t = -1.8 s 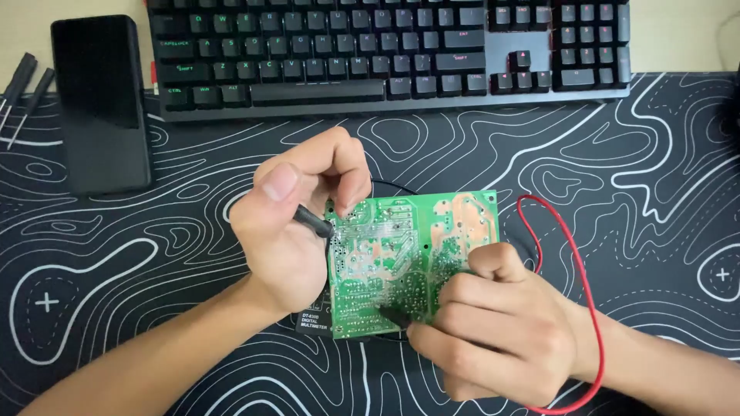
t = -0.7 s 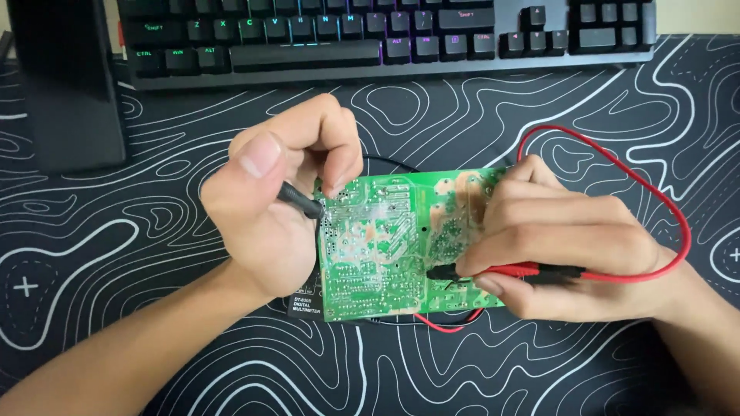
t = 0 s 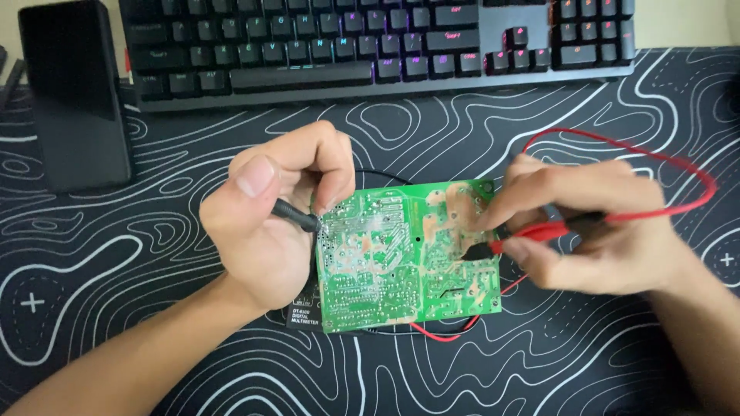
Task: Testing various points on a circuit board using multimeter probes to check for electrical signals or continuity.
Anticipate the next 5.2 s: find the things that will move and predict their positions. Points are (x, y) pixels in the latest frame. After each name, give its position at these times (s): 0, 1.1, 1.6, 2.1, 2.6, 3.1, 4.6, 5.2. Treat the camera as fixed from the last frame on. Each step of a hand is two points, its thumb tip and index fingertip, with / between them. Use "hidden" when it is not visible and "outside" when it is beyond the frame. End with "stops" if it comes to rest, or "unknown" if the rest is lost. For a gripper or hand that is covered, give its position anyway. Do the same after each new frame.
black multimeter probe: (293, 214) hidden (256, 221) (262, 192) (229, 185) (259, 177) (263, 170) (325, 206)
red multimeter probe: (532, 235) (510, 234) (515, 214) (519, 215) (505, 218) stops
left hand: (276, 164)/(321, 210) (306, 209)/(270, 259) (303, 216)/(282, 225) (333, 219)/(307, 227) (285, 191)/(297, 218) (309, 189)/(305, 213) (313, 184)/(294, 237) (337, 216)/(353, 186)
right hand: (501, 242)/(482, 221) (515, 226)/(492, 234) (493, 227)/(481, 224) (502, 211)/(492, 223) (509, 200)/(493, 217) stops

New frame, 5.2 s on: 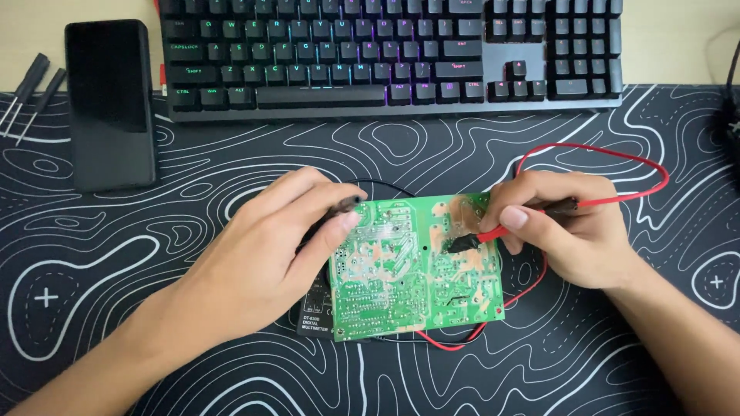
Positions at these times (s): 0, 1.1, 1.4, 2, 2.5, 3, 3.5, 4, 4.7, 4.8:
black multimeter probe: (338, 210) (370, 184) (377, 179) (377, 180) (372, 180) (374, 175) (373, 176) (372, 174) (356, 157) (356, 155)
red multimeter probe: (503, 229) (508, 227) (514, 229) (530, 297) (537, 309) (536, 304) (542, 301) (545, 299) (522, 231) (516, 228)
left hand: (349, 219)/(363, 193) (332, 217)/(347, 201) (337, 214)/(348, 197) (336, 212)/(355, 195) (333, 212)/(353, 193) (331, 210)/(351, 185) (333, 211)/(351, 186) (332, 209)/(350, 184) (325, 202)/(346, 176) (325, 203)/(345, 174)
right hand: (505, 210)/(492, 229) (512, 203)/(497, 228) (516, 207)/(505, 232) (482, 288)/(487, 288) (487, 287)/(496, 294) (494, 285)/(494, 290) (502, 281)/(501, 288) (504, 276)/(504, 286) (505, 231)/(496, 237) (514, 213)/(496, 229)

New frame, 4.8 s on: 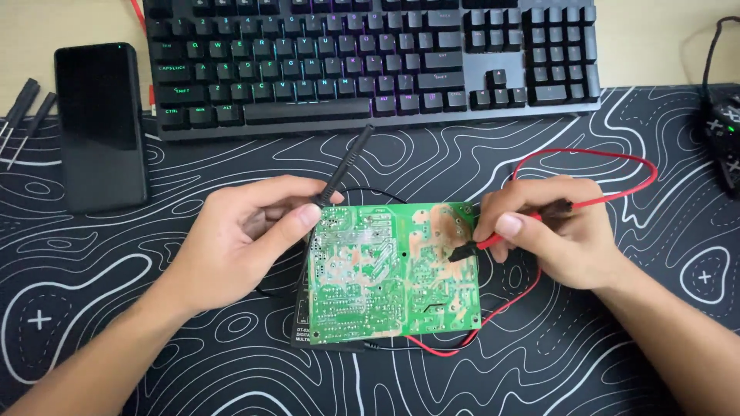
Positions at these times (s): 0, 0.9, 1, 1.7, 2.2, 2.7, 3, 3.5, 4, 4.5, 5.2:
black multimeter probe: (343, 169) (334, 164) (330, 159) (344, 166) stops
red multimeter probe: (502, 235) (494, 226) (497, 221) (486, 239) (484, 238) (488, 236) (492, 232) (485, 231) (491, 226) (499, 219) (487, 218)
left hand: (315, 216)/(334, 188) (317, 210)/(306, 245) (315, 208)/(302, 252) (320, 215)/(303, 241) stops
right hand: (498, 220)/(483, 235) (480, 237)/(475, 231) (486, 227)/(473, 226) (476, 243)/(459, 245) (477, 242)/(458, 243) (479, 238)/(460, 242) (480, 230)/(465, 239) (479, 231)/(463, 233) (481, 223)/(466, 232) (486, 215)/(477, 233) (483, 215)/(467, 222)

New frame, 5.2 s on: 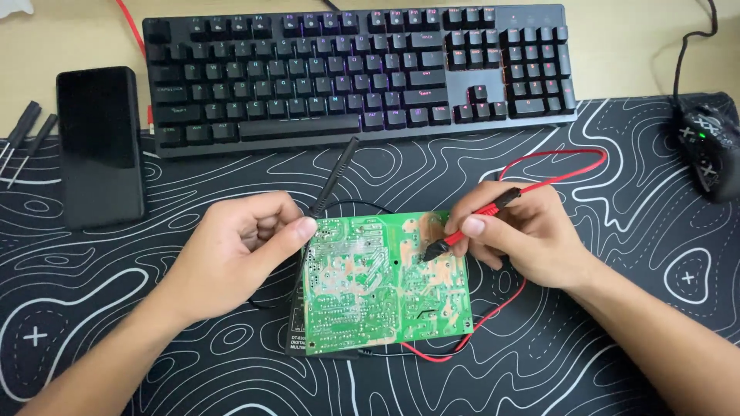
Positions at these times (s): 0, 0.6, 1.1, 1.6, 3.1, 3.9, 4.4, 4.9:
black multimeter probe: (332, 181) (328, 174) (335, 183) (342, 205) (344, 231) (347, 207) (350, 208) (354, 208)
red multimeter probe: (472, 224) (478, 221) (481, 222) (480, 221) (474, 209) stops
left hand: (310, 227)/(291, 254) (309, 223)/(287, 264) (312, 226)/(289, 261) (298, 233)/(294, 258) (296, 231)/(302, 235) (297, 235)/(303, 243) (294, 234)/(298, 249) (299, 235)/(292, 253)
right hand: (467, 221)/(453, 229) (470, 219)/(459, 228) (472, 217)/(464, 228) (474, 215)/(464, 225) (478, 200)/(461, 205) (479, 198)/(466, 206) stops

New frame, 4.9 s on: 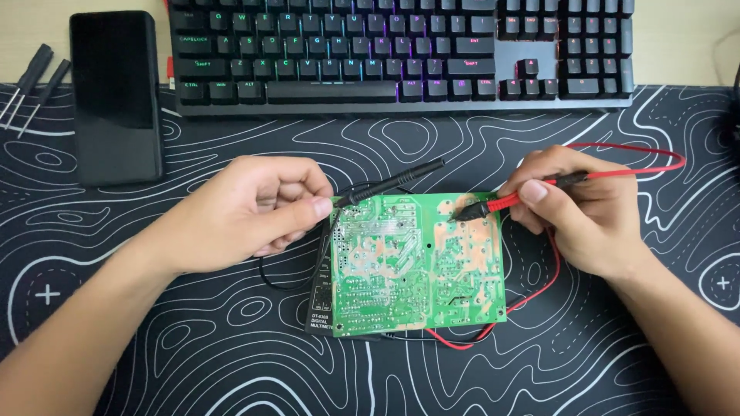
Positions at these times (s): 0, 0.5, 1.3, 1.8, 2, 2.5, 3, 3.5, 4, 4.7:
black multimeter probe: (388, 185) (387, 185) (385, 180) (382, 175) (387, 181) (391, 201) (378, 167) (390, 172) (370, 153) (363, 162)
red multimeter probe: (517, 198) (522, 193) (478, 236) (453, 238) (434, 230) (447, 227) (440, 236) (443, 236) (442, 237) (440, 250)
left hand: (329, 209)/(320, 228) (331, 205)/(324, 230) (329, 208)/(329, 236) (321, 208)/(313, 242) (324, 217)/(330, 229) (321, 216)/(326, 232) (328, 207)/(345, 198) (326, 204)/(341, 203) (328, 214)/(334, 221) (325, 213)/(336, 220)
right hand: (524, 183)/(510, 191) (525, 176)/(513, 188) (488, 249)/(471, 223) (438, 250)/(431, 232) (415, 240)/(423, 233) (428, 239)/(429, 228) (429, 234)/(422, 226) (433, 235)/(421, 227) (430, 235)/(423, 222) (414, 245)/(424, 242)

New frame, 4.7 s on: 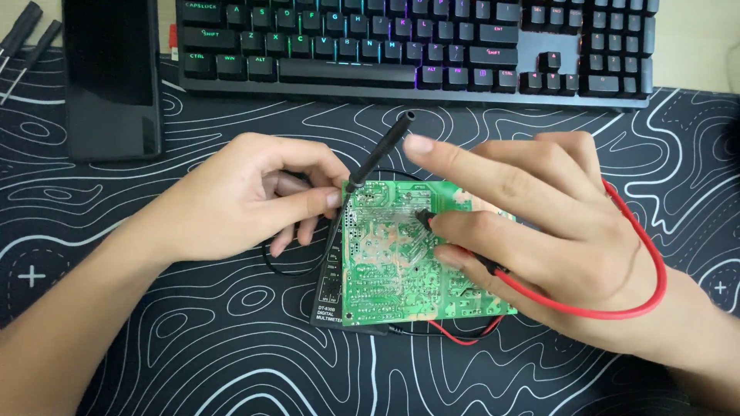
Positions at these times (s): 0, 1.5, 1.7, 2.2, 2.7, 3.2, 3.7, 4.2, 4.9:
black multimeter probe: (380, 150) (340, 106) (336, 110) (335, 120) (333, 120) (308, 109) (344, 138) (363, 169) (346, 162)
red multimeter probe: (465, 245) (469, 234) (472, 229) (474, 227) stops
left hand: (338, 202)/(349, 210) (353, 157)/(342, 192) (356, 162)/(343, 192) (357, 178)/(352, 184) (351, 171)/(359, 167) (348, 158)/(357, 149) (368, 181)/(381, 173) (378, 196)/(385, 187) (377, 192)/(381, 190)
right hand: (438, 238)/(447, 236) (453, 242)/(448, 229) (456, 240)/(447, 225) (457, 235)/(449, 223) (460, 243)/(453, 227) stops

